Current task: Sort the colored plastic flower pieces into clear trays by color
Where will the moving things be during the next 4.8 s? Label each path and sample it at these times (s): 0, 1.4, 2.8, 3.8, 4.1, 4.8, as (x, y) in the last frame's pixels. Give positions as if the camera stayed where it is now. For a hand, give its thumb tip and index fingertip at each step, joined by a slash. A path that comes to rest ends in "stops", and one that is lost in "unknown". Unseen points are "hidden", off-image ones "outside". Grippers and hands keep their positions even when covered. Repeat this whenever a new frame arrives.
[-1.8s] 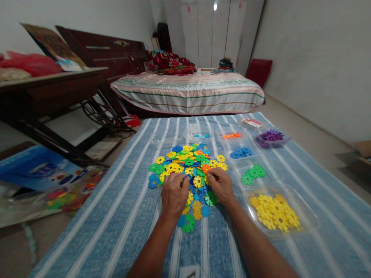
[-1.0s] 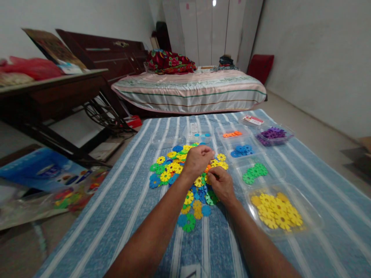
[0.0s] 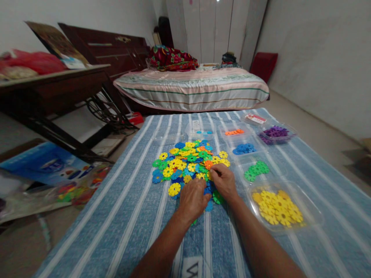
yellow plastic flower piece: (201, 176) (201, 176) (201, 176) (201, 182) (269, 206) hidden
left hand: (206, 195)/(205, 192) (209, 187)/(207, 192) (202, 164)/(200, 166) (205, 184)/(203, 192) (245, 200)/(246, 200) (202, 216)/(204, 206)

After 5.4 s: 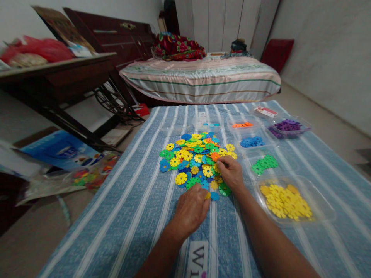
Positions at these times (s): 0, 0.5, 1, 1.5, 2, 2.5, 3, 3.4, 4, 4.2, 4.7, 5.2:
dark yellow plastic flower piece: (208, 195) (202, 189) (239, 195) (287, 202) (287, 202) (287, 202) (287, 202) (287, 202) hidden hidden hidden hidden
dark yellow plastic flower piece: (206, 198) (206, 198) (206, 198) (206, 198) (206, 198) (193, 192) (196, 189) (230, 197) (291, 210) stops
green plastic flower piece: (193, 182) (193, 182) (193, 182) (193, 182) (193, 182) (193, 182) (193, 182) (193, 182) (193, 182) (193, 182) (199, 185) (206, 182)
left hand: (207, 199)/(207, 203) (199, 191)/(205, 190) (266, 198)/(267, 176) (190, 185)/(192, 191) (195, 194)/(191, 194) (191, 195)/(189, 196) (197, 186)/(192, 192) (234, 181)/(235, 181) (195, 185)/(194, 181) (194, 185)/(193, 185) (198, 191)/(195, 190) (203, 185)/(195, 191)

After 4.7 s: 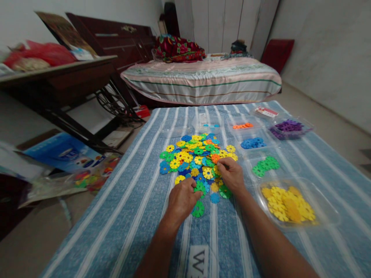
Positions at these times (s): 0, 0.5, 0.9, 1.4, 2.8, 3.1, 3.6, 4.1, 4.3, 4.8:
green plastic flower piece: (199, 188) (204, 186) (223, 168) hidden hidden hidden hidden hidden hidden hidden
left hand: (199, 194)/(195, 193) (203, 188)/(195, 193) (219, 170)/(215, 175) (225, 164)/(227, 165) (195, 209)/(195, 210) (196, 213)/(196, 207) (200, 200)/(198, 204) (232, 168)/(232, 167) (210, 172)/(210, 171) (203, 184)/(203, 175)

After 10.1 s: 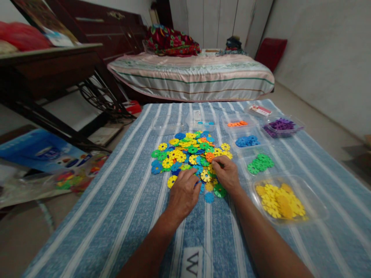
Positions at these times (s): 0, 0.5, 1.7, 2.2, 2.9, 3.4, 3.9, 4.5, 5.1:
yellow plastic flower piece: (205, 175) (205, 175) (204, 167) hidden hidden hidden hidden hidden hidden
left hand: (199, 182)/(200, 183) (199, 182)/(201, 182) (200, 169)/(202, 174) (230, 185)/(232, 187) (190, 195)/(192, 195) (196, 196)/(199, 191) (197, 201)/(201, 199) (198, 203)/(201, 186) (196, 189)/(196, 197)

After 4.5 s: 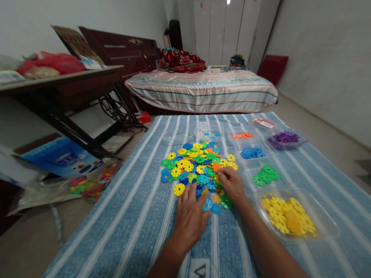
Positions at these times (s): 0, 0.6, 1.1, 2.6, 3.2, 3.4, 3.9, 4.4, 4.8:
light blue plastic flower piece: (208, 205) (207, 201) (207, 138) hidden hidden hidden hidden hidden hidden
light blue plastic flower piece: (216, 208) (216, 208) (216, 208) (210, 203) hidden hidden hidden hidden hidden
light blue plastic flower piece: (177, 233) (177, 233) (177, 233) (177, 233) (177, 233) (177, 233) (171, 233) (179, 220) hidden
left hand: (205, 212)/(208, 196) (204, 198)/(204, 206) (204, 137)/(203, 142) (212, 200)/(209, 202) (205, 140)/(201, 142) (192, 165)/(190, 167) (176, 238)/(177, 231) (183, 227)/(183, 224) (205, 142)/(200, 142)

